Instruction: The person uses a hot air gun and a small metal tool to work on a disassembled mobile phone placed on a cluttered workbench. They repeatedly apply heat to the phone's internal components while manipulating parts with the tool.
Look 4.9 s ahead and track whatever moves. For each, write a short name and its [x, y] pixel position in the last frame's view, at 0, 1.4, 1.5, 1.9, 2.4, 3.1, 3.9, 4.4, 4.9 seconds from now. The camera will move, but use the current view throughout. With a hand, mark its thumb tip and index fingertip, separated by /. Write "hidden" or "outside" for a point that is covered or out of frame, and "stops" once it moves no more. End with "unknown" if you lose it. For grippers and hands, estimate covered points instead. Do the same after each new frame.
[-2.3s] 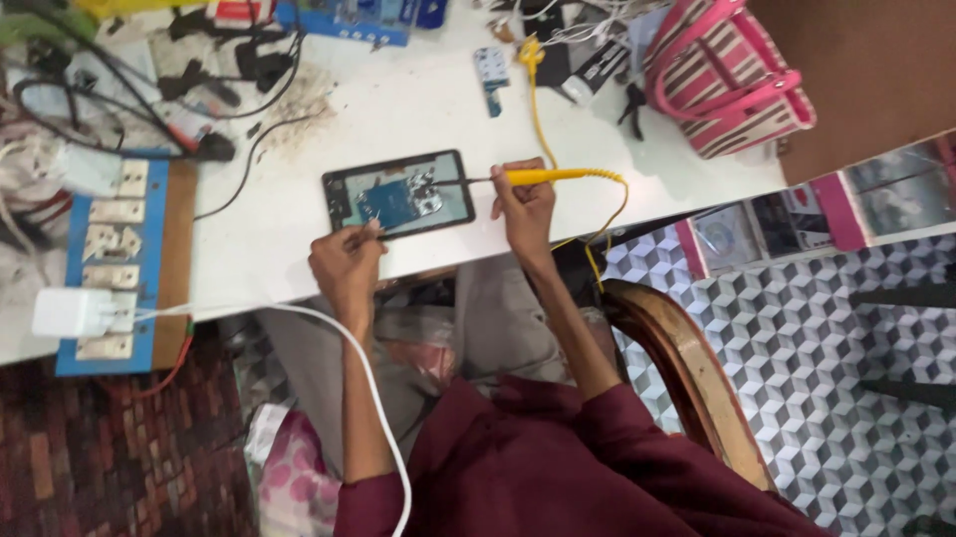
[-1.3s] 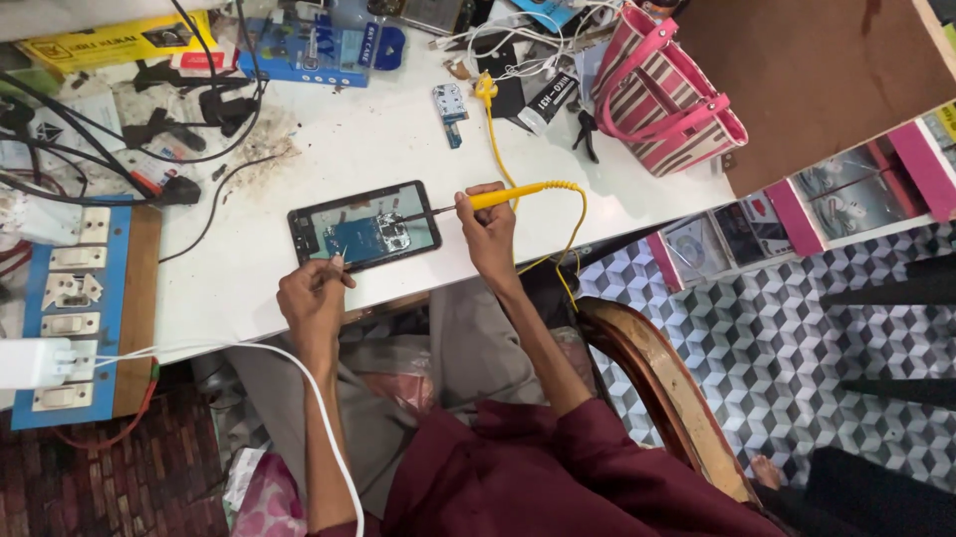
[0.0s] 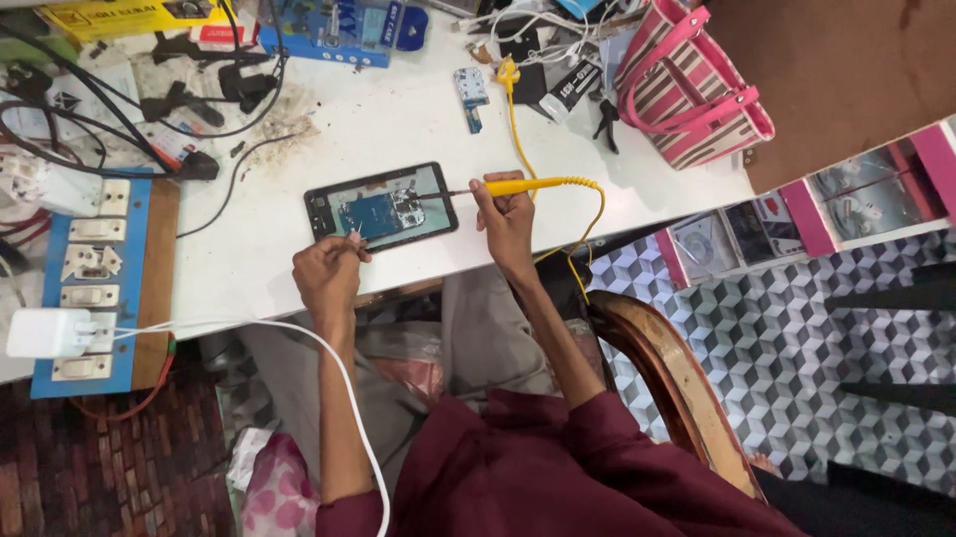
right hand: [475, 185]/[485, 185] [493, 179]/[497, 185] [498, 177]/[501, 184] [495, 180]/[500, 186] [491, 183]/[496, 187] [479, 186]/[490, 187] [481, 190]/[492, 189] [490, 186]/[502, 185] [486, 182]/[495, 181]

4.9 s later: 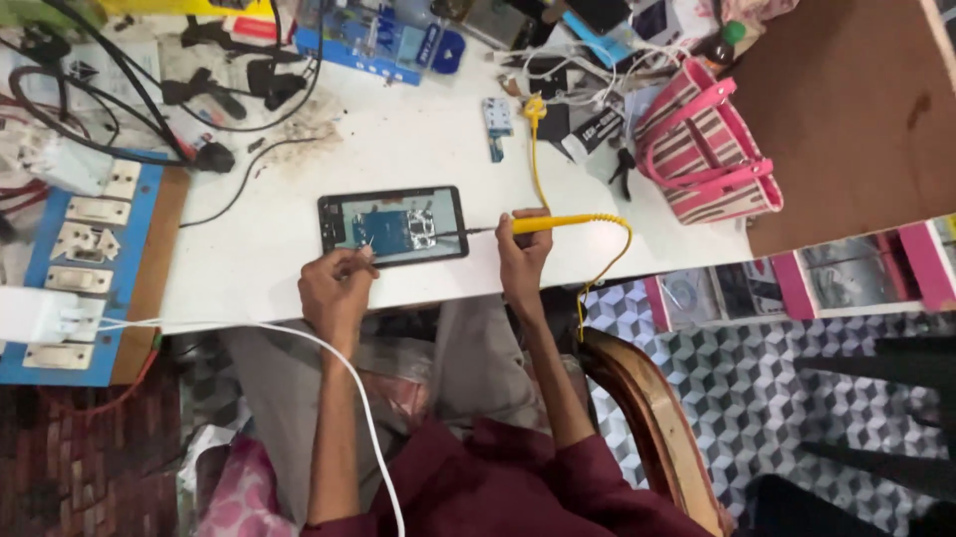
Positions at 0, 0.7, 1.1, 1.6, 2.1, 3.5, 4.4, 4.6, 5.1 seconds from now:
yellow soldering iron: [530, 224] [527, 227] [528, 217] [525, 223] [523, 227] [619, 229] [543, 228] [537, 236] [531, 226]
right hand: [506, 219]/[515, 219] [499, 222]/[508, 221] [495, 214]/[505, 216] [497, 216]/[505, 218] [493, 219]/[500, 221] [658, 233]/[635, 251] [519, 221]/[518, 228] [510, 226]/[513, 230] [510, 221]/[513, 226]

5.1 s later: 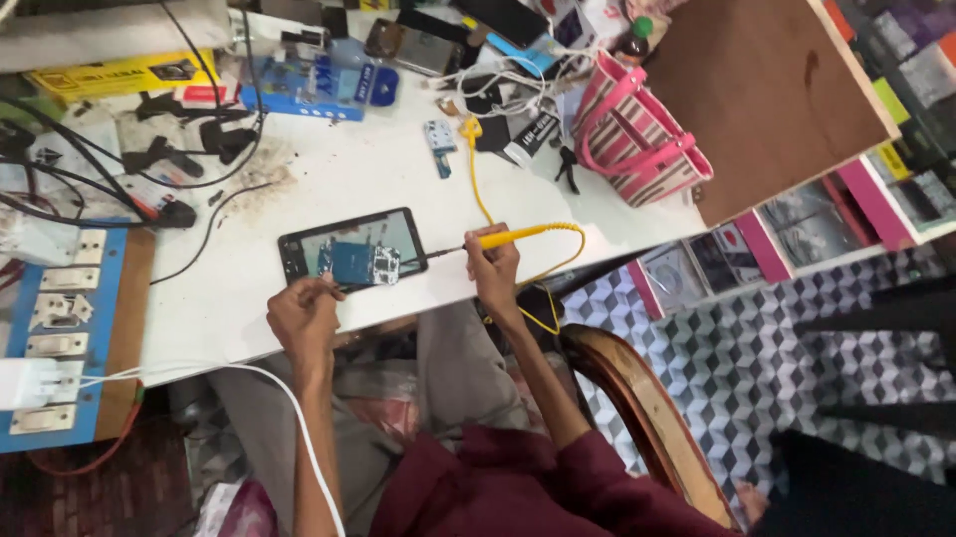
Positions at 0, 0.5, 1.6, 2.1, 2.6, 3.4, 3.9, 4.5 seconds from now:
yellow soldering iron: [494, 239] [652, 232] [498, 242] stops
blue phone circuit board: [358, 264] [368, 268] [371, 266] [374, 269] [371, 273] stops
left hand: [333, 285]/[341, 290] [335, 291]/[342, 296] [345, 283]/[349, 294] [338, 274]/[340, 291] [336, 288]/[341, 303] [347, 297]/[352, 315] [344, 295]/[349, 309] [341, 296]/[350, 307]
right hand: [474, 238]/[479, 242] [668, 234]/[651, 239] [474, 238]/[476, 242] stops

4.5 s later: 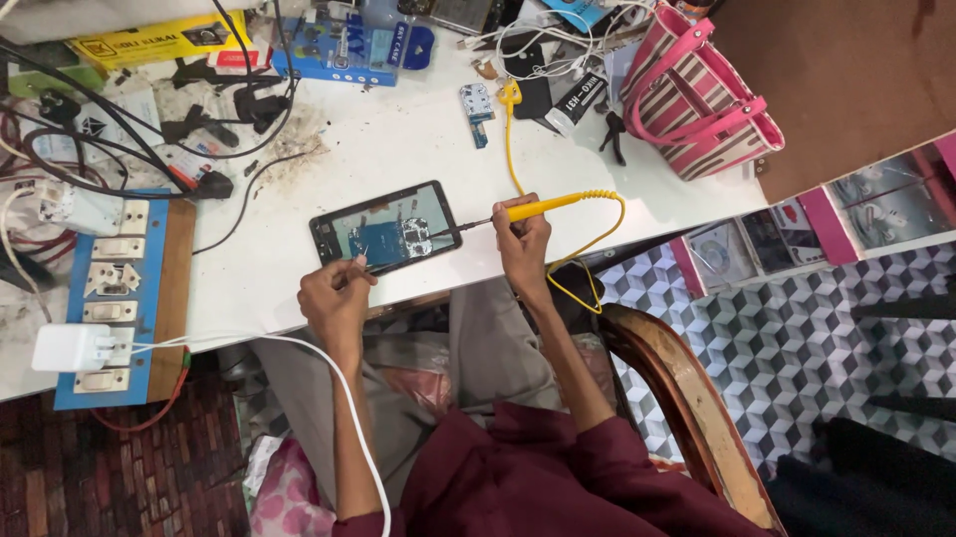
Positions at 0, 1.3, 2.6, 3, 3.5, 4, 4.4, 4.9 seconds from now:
yellow soldering iron: [524, 210] [526, 207] [536, 192] [535, 198] [537, 204] [539, 198] [502, 219] [527, 208]
blue phone circuit board: [391, 242] [392, 234] [401, 221] [400, 229] [411, 231] [412, 233] [366, 245] [395, 233]
left hand: [359, 259]/[368, 270] [370, 254]/[372, 269] [381, 255]/[385, 264] [379, 262]/[365, 251] [383, 273]/[377, 268] [387, 271]/[380, 258] [348, 279]/[351, 270] [375, 251]/[374, 261]
right hand: [497, 204]/[501, 210] [503, 202]/[503, 207] [515, 193]/[517, 195] [514, 195]/[516, 203] [511, 196]/[510, 205] [522, 186]/[522, 191] [491, 213]/[493, 220] [507, 194]/[512, 202]

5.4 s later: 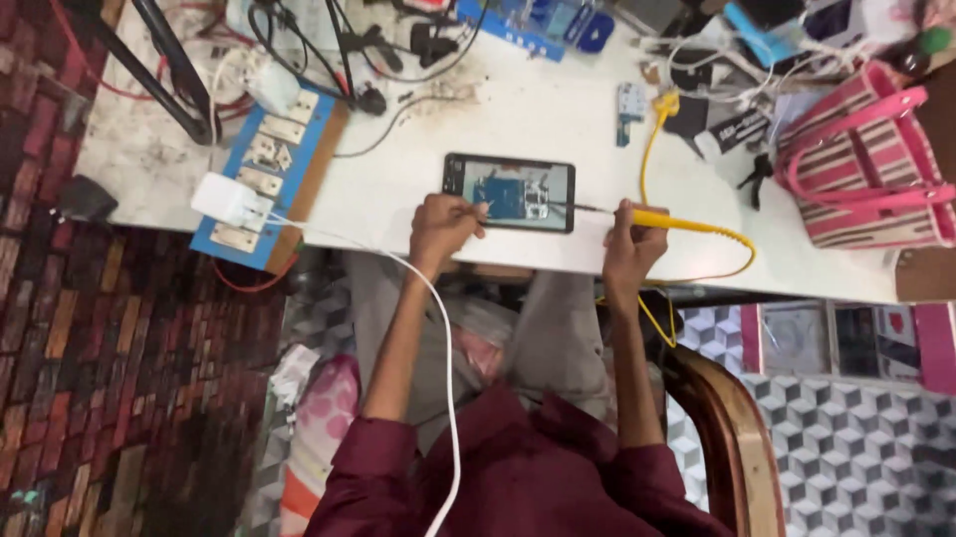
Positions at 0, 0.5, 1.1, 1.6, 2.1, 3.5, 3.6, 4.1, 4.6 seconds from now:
yellow soldering iron: [648, 218] [652, 222] [650, 217] [650, 217] [646, 219] [648, 221] [646, 222] [649, 213] [912, 344]
right hand: [623, 200]/[623, 205] [631, 199]/[630, 206] [626, 203]/[626, 212] [625, 201]/[625, 211] [625, 203]/[627, 210] [625, 206]/[626, 214] [624, 206]/[625, 215] [628, 198]/[627, 208] [934, 353]/[921, 343]

